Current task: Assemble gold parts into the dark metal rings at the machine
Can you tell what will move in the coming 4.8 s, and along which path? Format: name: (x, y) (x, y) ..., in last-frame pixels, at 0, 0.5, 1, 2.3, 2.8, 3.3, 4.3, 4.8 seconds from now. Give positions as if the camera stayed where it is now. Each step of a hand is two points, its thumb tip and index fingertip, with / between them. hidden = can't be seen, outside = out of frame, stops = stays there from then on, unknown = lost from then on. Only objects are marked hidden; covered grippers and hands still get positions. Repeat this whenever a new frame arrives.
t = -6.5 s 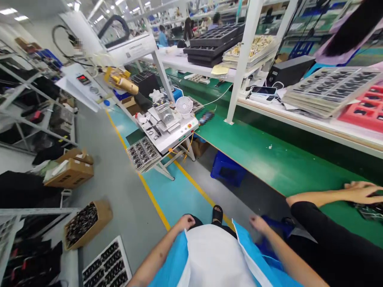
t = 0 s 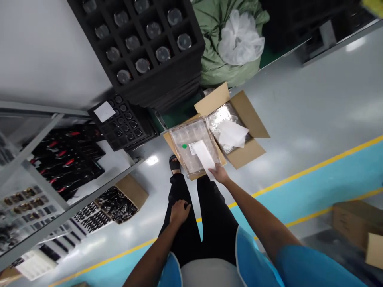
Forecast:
clear plastic tray pack with green sticker: (193, 147) (193, 147) (197, 150) (158, 280) outside outside outside outside
folded white paper slip: (204, 157) (232, 132) (232, 132) (232, 132) hidden hidden hidden hidden
left hand: (189, 205)/(187, 205) (188, 190)/(186, 186) (185, 163)/(181, 162) outside/(140, 286) outside outside outside outside
right hand: (209, 169)/(211, 167) (234, 152)/(240, 149) unknown

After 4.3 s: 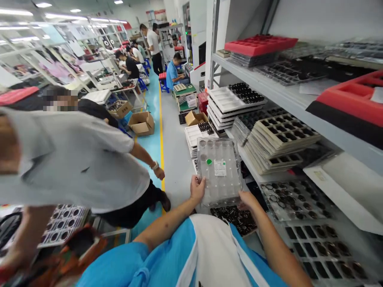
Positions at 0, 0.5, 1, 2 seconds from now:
clear plastic tray pack with green sticker: (219, 170) (198, 150) (155, 155) (104, 164)
left hand: (207, 177)/(200, 182) (191, 153)/(192, 157) (153, 157)/(153, 161) (95, 164)/(98, 169)

